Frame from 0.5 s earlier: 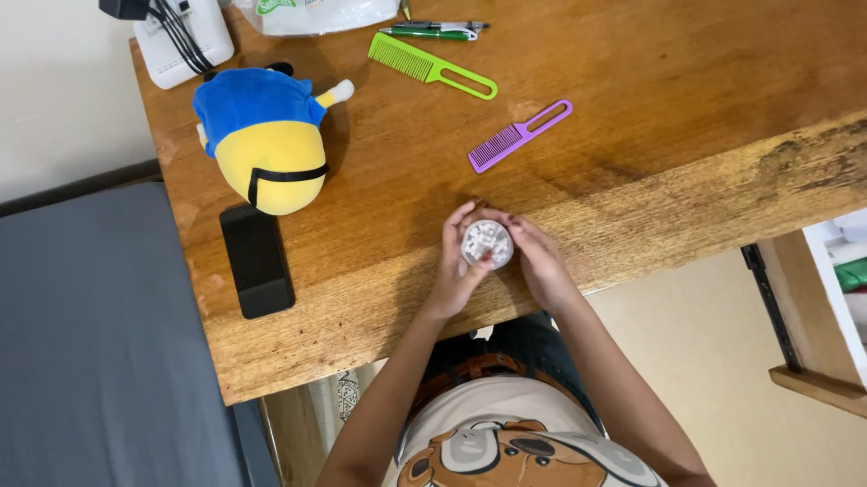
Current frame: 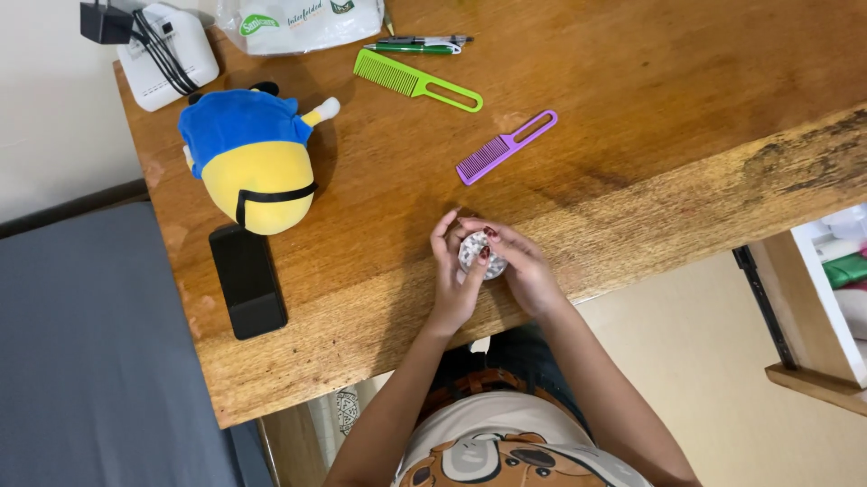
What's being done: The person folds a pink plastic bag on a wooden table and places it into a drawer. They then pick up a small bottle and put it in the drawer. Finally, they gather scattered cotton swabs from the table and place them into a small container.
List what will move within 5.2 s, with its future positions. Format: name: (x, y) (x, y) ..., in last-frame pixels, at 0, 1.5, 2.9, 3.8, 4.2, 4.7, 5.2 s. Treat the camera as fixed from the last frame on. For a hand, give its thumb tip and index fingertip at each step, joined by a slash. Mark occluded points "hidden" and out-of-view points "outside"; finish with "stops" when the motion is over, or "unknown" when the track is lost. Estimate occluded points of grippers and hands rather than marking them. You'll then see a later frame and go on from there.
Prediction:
clear cotton swab container: (482, 254) (495, 282) (501, 293) (510, 293) (503, 283) (500, 289) (542, 263)
left hand: (484, 254)/(455, 214) (478, 226)/(505, 224) (498, 281)/(472, 198) (502, 287)/(478, 196) (488, 261)/(496, 189) (487, 263)/(500, 190) (504, 235)/(518, 193)
right hand: (489, 239)/(470, 228) (480, 336)/(497, 246) (519, 286)/(512, 240) (529, 286)/(512, 244) (479, 352)/(520, 235) (467, 359)/(514, 255) (506, 323)/(574, 229)

